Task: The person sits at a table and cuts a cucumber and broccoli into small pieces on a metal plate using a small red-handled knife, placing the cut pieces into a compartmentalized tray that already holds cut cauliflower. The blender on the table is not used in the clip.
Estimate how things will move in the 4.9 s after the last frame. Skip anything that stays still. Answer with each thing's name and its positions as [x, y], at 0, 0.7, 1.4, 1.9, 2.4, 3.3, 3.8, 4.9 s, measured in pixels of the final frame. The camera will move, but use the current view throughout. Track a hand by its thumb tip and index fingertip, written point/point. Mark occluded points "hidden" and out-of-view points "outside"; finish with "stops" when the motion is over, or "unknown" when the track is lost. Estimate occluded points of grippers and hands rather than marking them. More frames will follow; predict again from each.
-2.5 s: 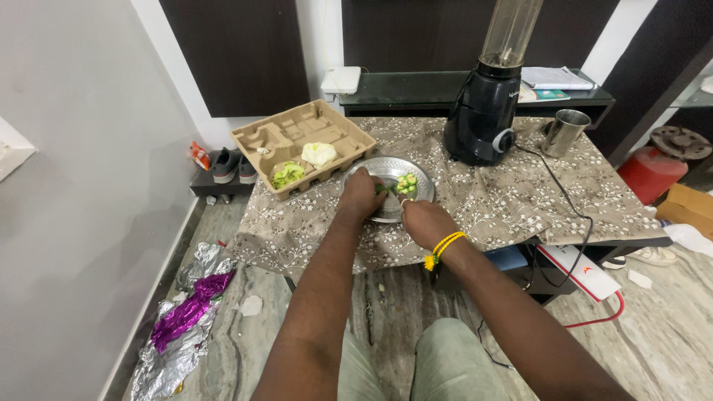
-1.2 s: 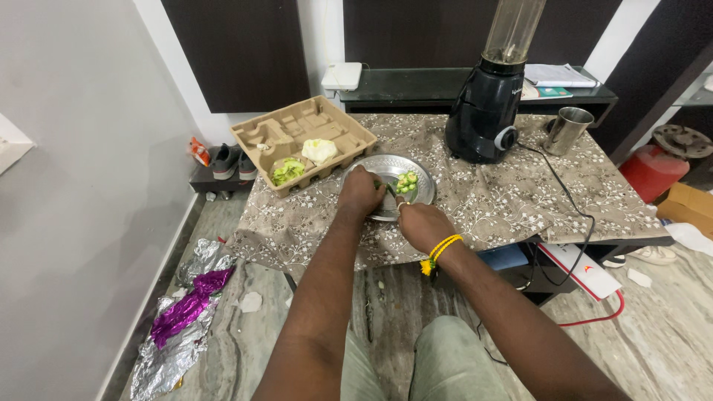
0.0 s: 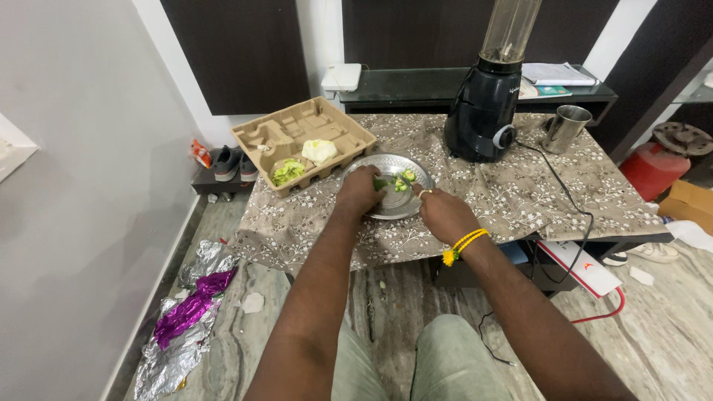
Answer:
small red-handled knife: [410, 186] [398, 193] [397, 193] [395, 194] [394, 196] [392, 195] [394, 195] [406, 185]
left hand: [384, 195]/[379, 175] [381, 196]/[378, 184] [382, 197]/[378, 185] [383, 194]/[379, 185] [382, 193]/[379, 184] [383, 191]/[377, 183] [382, 190]/[378, 184] [376, 171]/[373, 167]
right hand: [424, 205]/[418, 185] [407, 207]/[403, 200] [404, 209]/[407, 215] [405, 214]/[407, 214] [401, 216]/[401, 207] [401, 215]/[397, 197] [403, 214]/[401, 207] [416, 201]/[417, 192]

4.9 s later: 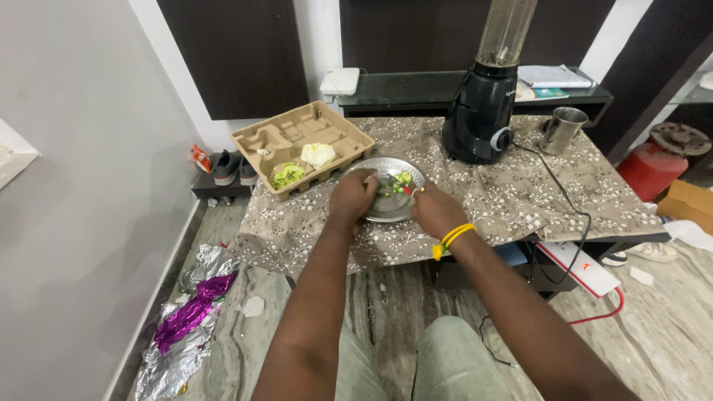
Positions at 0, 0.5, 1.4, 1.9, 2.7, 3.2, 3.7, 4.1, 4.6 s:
left hand: [375, 176]/[373, 172] [357, 181]/[355, 179] [305, 214]/[326, 228] [306, 235]/[324, 233] [346, 224]/[346, 217] [348, 223]/[349, 219] [347, 228]/[348, 223] [348, 234]/[348, 229] [346, 238]/[347, 235]
right hand: [416, 205]/[417, 197] [437, 187]/[431, 184] [423, 241]/[406, 248] [458, 228]/[441, 220] [443, 225]/[440, 221] [444, 224]/[442, 221] [446, 228]/[444, 224] stops

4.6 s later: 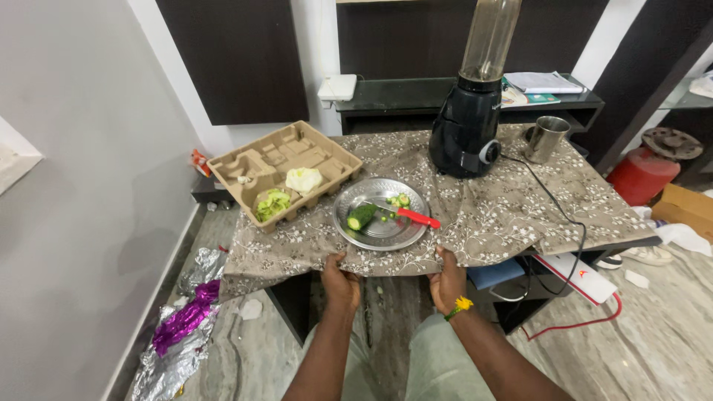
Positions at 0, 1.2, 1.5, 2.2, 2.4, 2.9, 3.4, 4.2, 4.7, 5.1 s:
green cucumber: [361, 216] [361, 216] [361, 216] [361, 216] [361, 216] [361, 216] [359, 215] [363, 203] [369, 201] [371, 204]
left hand: [338, 252]/[340, 250] [401, 247]/[400, 236] [402, 252]/[401, 242] [399, 260]/[402, 250] [397, 261]/[402, 251] [392, 270]/[402, 289] [363, 213]/[356, 197] [367, 215]/[362, 195] [374, 214]/[368, 192] [374, 213]/[373, 198]
right hand: [440, 248]/[441, 241] [435, 244]/[429, 236] [438, 246]/[432, 239] [442, 248]/[437, 243] [446, 254]/[432, 253] [400, 287]/[403, 310] [402, 211]/[404, 202] [413, 215]/[405, 198] [410, 210]/[404, 204] [402, 218]/[402, 214]

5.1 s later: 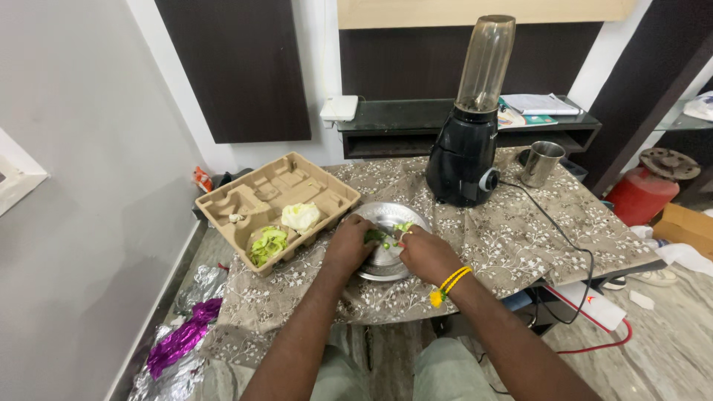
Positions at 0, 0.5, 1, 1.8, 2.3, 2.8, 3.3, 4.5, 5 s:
small red-handled knife: [399, 239] [396, 241] [396, 236] [392, 244] [390, 244] [390, 245] [391, 247] [409, 238] [413, 253]
right hand: [405, 251]/[404, 246] [401, 256]/[398, 241] [406, 251]/[405, 245] [400, 258]/[402, 256] [398, 261]/[397, 254] [398, 262]/[395, 256] [400, 262]/[395, 252] [415, 257]/[414, 237] [423, 262]/[432, 262]

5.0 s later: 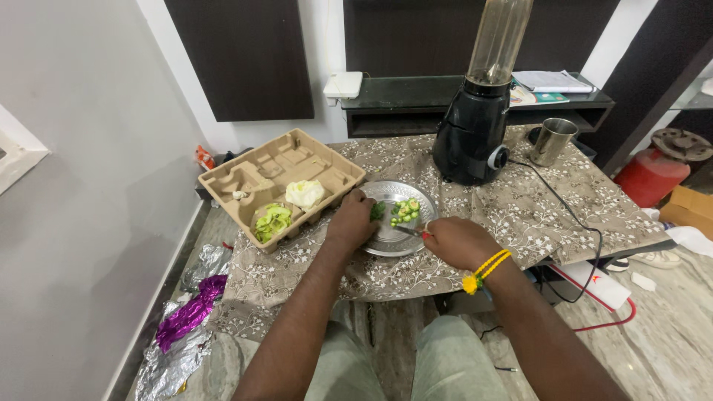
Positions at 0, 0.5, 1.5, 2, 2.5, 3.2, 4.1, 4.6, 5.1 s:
small red-handled knife: [419, 233] [420, 225] [405, 226] [399, 225] stops
right hand: [429, 241]/[437, 242] [432, 230]/[434, 230] [413, 239]/[414, 234] [408, 240]/[409, 242] [405, 240]/[405, 234] [401, 244]/[403, 239] [402, 243]/[397, 224] [402, 244]/[397, 221] [400, 241]/[404, 241]

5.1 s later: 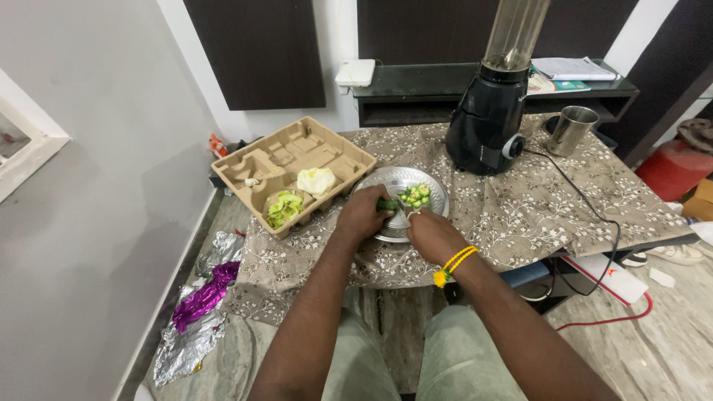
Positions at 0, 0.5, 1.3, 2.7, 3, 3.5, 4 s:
right hand: [411, 228]/[415, 227] [413, 227]/[410, 213] [422, 227]/[424, 218] [420, 228]/[423, 226] [417, 227]/[421, 225] [415, 229]/[418, 225] [412, 228]/[416, 223]

